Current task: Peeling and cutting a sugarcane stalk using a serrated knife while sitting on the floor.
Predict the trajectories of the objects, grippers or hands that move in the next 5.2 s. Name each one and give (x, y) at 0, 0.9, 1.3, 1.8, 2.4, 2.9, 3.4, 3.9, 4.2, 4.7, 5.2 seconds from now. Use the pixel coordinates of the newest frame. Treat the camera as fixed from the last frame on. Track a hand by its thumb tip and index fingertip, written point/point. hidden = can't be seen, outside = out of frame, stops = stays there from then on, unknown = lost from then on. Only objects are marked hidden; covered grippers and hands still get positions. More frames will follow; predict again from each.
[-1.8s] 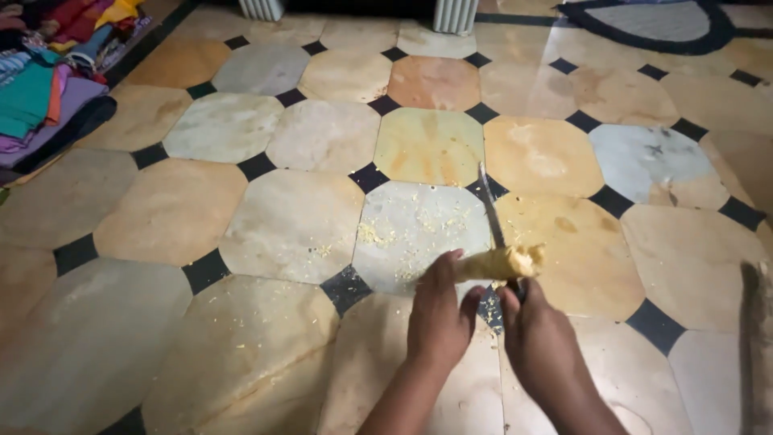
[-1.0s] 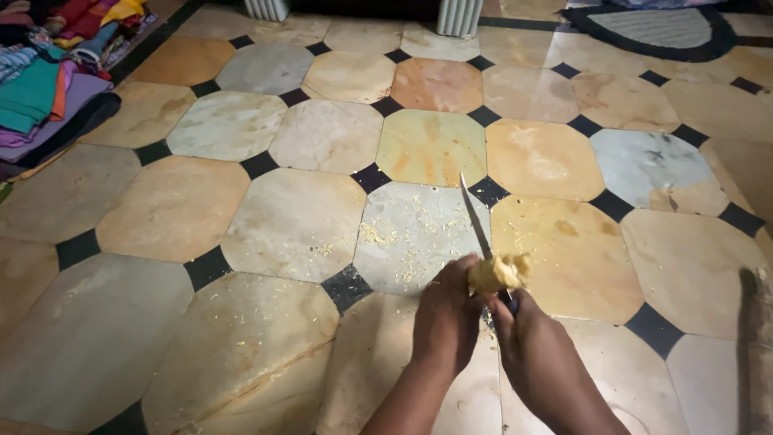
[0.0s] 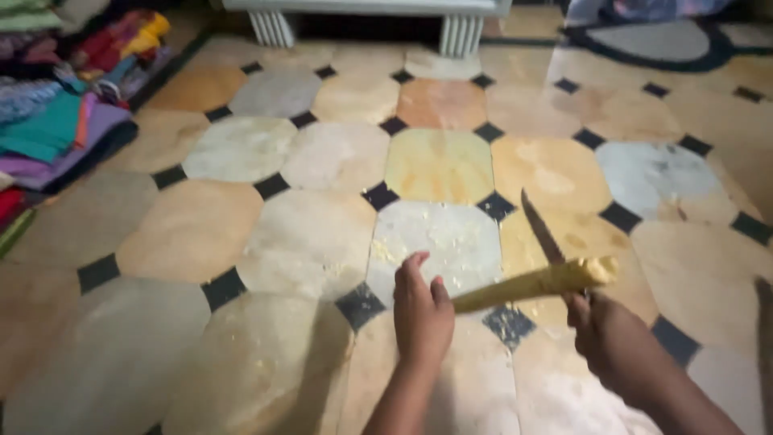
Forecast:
yellow-green sugarcane piece: (529, 285) (487, 294) (614, 116) (516, 286) (521, 309) (523, 307) (524, 306) (455, 309) (450, 304) (420, 292) (465, 297)
serrated knife with black and yellow handle: (556, 256) (468, 274) (498, 262) (538, 246) (523, 281) (524, 281) (528, 281) (487, 293) (498, 283) (490, 308) (522, 279)
left hand: (430, 281)/(416, 254) (416, 274)/(400, 251) (420, 272)/(403, 252) (425, 273)/(409, 252) (521, 331)/(506, 307) (522, 329)/(502, 302) (525, 330)/(504, 304) (454, 291)/(448, 303) (442, 292)/(434, 291) (416, 302)/(417, 280) (452, 319)/(459, 308)
right hand: (565, 301)/(572, 331) (491, 322)/(516, 320) (569, 275)/(576, 267) (550, 293)/(573, 288) (538, 352)/(563, 337) (547, 342)/(567, 341) (533, 333)/(566, 357) (478, 368)/(479, 369) (482, 348)/(501, 375) (525, 314)/(514, 372) (533, 297)/(525, 349)

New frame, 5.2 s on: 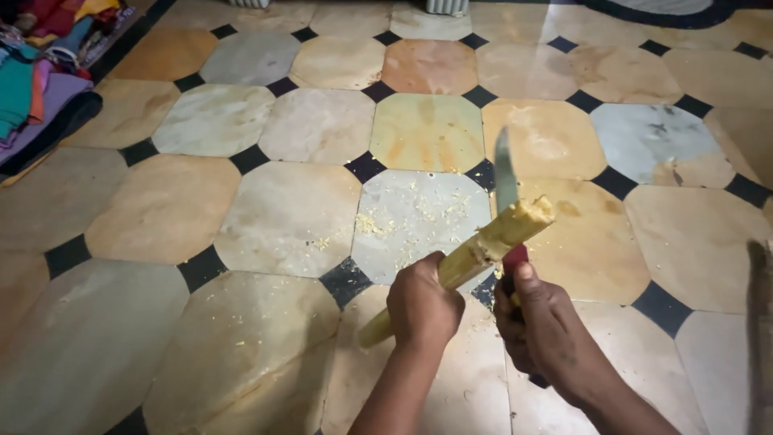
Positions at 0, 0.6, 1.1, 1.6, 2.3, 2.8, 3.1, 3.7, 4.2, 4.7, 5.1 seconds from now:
yellow-green sugarcane piece: (457, 268) (607, 173) (492, 253) (536, 198) (609, 107) (505, 252) (616, 131) (503, 263) (497, 269) (505, 274) (488, 268)
serrated knife with black and yellow handle: (513, 248) (685, 110) (512, 233) hidden hidden (530, 226) (527, 228) (522, 233) (486, 254) (511, 259) (493, 251)
left hand: (443, 291)/(450, 280) (451, 257)/(423, 207) (435, 269)/(422, 244) (436, 263)/(419, 236) (428, 267)/(414, 241) (432, 268)/(416, 243) (428, 267)/(413, 243) (430, 274)/(414, 249) (500, 292)/(486, 268) (510, 292)/(498, 266) (494, 287)/(481, 258)
right hand: (525, 266)/(516, 320) (572, 311)/(567, 301) (540, 291)/(566, 296) unknown

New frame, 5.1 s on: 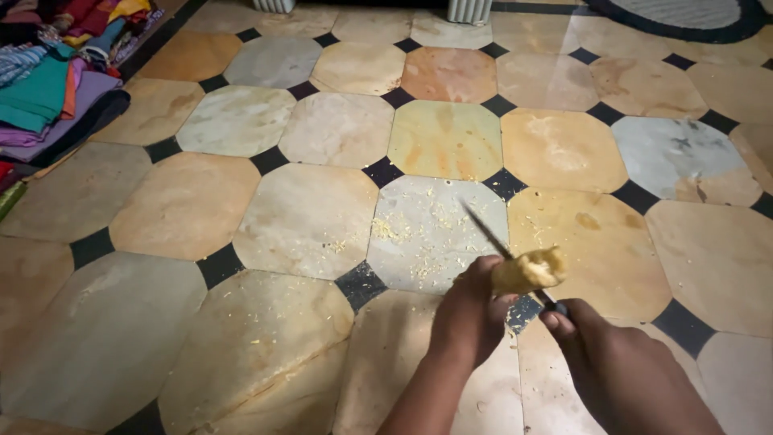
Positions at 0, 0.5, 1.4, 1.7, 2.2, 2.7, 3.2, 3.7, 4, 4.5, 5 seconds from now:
yellow-green sugarcane piece: (507, 277) (498, 284) (499, 277) (493, 273) (492, 262) (494, 285) (512, 277) (520, 278) (501, 260) (499, 258) (519, 284)
serrated knife with black and yellow handle: (512, 260) (516, 266) (513, 263) (505, 252) (499, 245) (521, 274) (541, 256) (541, 252) (514, 232) (511, 238) (548, 256)
left hand: (514, 295)/(500, 266) (488, 301)/(489, 276) (499, 298)/(485, 272) (498, 292)/(477, 265) (497, 284)/(474, 260) (487, 294)/(481, 274) (519, 299)/(497, 269) (519, 303)/(498, 272) (509, 288)/(483, 269) (504, 291)/(483, 267) (515, 309)/(497, 284)
right hand: (556, 329)/(570, 325) (543, 341)/(564, 333) (525, 309)/(525, 328) (524, 295)/(520, 314) (513, 293)/(514, 305) (570, 350)/(585, 348) (587, 321)/(604, 324) (595, 308)/(614, 304) (545, 292)/(575, 300) (552, 299)/(580, 295) (584, 321)/(598, 322)

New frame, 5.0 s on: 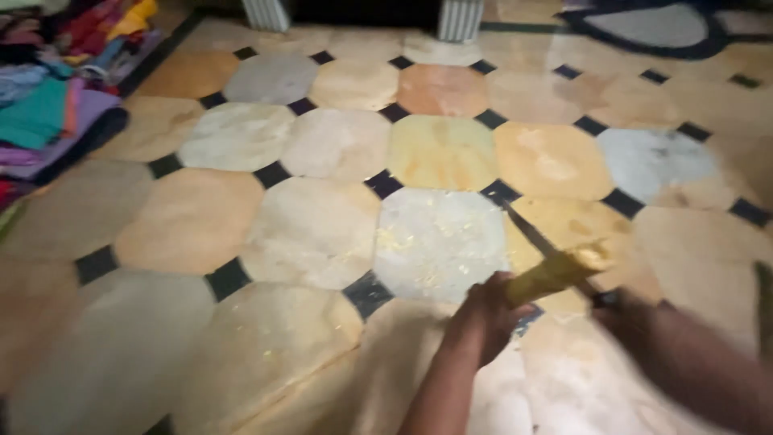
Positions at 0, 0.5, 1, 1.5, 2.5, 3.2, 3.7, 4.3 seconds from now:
yellow-green sugarcane piece: (531, 285) (526, 291) (497, 255) (518, 277) (515, 255) (558, 298) (572, 284) (494, 266)
serrated knife with black and yellow handle: (558, 257) (582, 277) (514, 233) (557, 261) hidden (596, 306) (610, 285) (616, 262)
left hand: (528, 309)/(510, 286) (528, 310)/(507, 284) (499, 285)/(481, 265) (515, 302)/(495, 277) (463, 268)/(437, 248) (482, 312)/(473, 307) (497, 326)/(488, 306) (522, 297)/(479, 273)
right hand: (595, 319)/(608, 320) (581, 328)/(592, 335) (536, 293)/(559, 303) (593, 313)/(618, 317) (581, 323)/(574, 326) (580, 342)/(600, 344) (575, 324)/(586, 322) (625, 296)/(613, 315)

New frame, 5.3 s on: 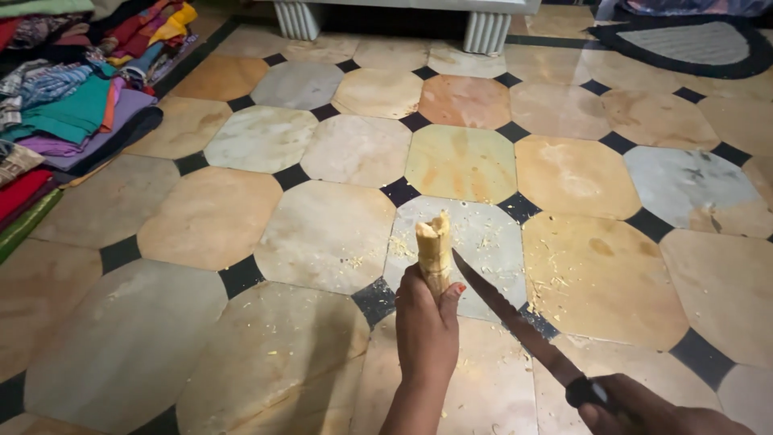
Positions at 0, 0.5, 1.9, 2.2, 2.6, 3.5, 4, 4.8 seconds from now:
yellow-green sugarcane piece: (434, 268) (435, 274) (454, 280) (459, 279) (486, 299) (487, 305) (494, 308) (471, 288)
serrated knife with black and yellow handle: (550, 356) (542, 359) (574, 364) (585, 376) (579, 310) (573, 311) (573, 311) (519, 280)
left hand: (461, 285)/(429, 269) (458, 290)/(430, 271) (475, 297)/(445, 277) (484, 300)/(447, 284) (506, 319)/(470, 299) (508, 323)/(472, 302) (510, 329)/(477, 306) (487, 309)/(466, 282)
right hand: (590, 413)/(594, 398) (577, 412)/(583, 393) (616, 413)/(621, 398) (703, 408)/(704, 400) (606, 381)/(613, 368) (594, 369)/(601, 376) (598, 371)/(624, 369) (545, 346)/(579, 350)

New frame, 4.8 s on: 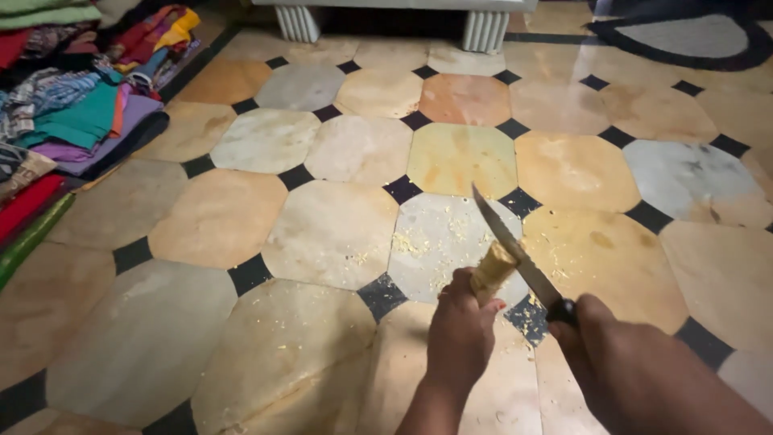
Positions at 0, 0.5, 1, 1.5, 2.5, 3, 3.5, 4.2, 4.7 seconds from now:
yellow-green sugarcane piece: (483, 283) (476, 271) (508, 288) (501, 295) (502, 282) (451, 290) (447, 297) (454, 284) (444, 302)
serrated knife with black and yellow handle: (531, 274) (519, 263) (572, 288) (541, 304) (588, 290) (492, 313) (496, 314) (508, 309) (499, 318)
left hand: (499, 303)/(478, 278) (494, 293)/(473, 269) (528, 306)/(499, 273) (532, 296)/(502, 263) (522, 294)/(504, 260) (419, 265)/(420, 262) (400, 265)/(416, 261) (490, 281)/(462, 261) (459, 274)/(444, 268)
right hand: (559, 338)/(592, 342) (534, 309)/(552, 334) (585, 343)/(591, 360) (560, 357)/(564, 370) (612, 329)/(589, 362) (508, 353)/(518, 337) (504, 354)/(515, 351) (512, 342)/(523, 358) (506, 353)/(515, 341)

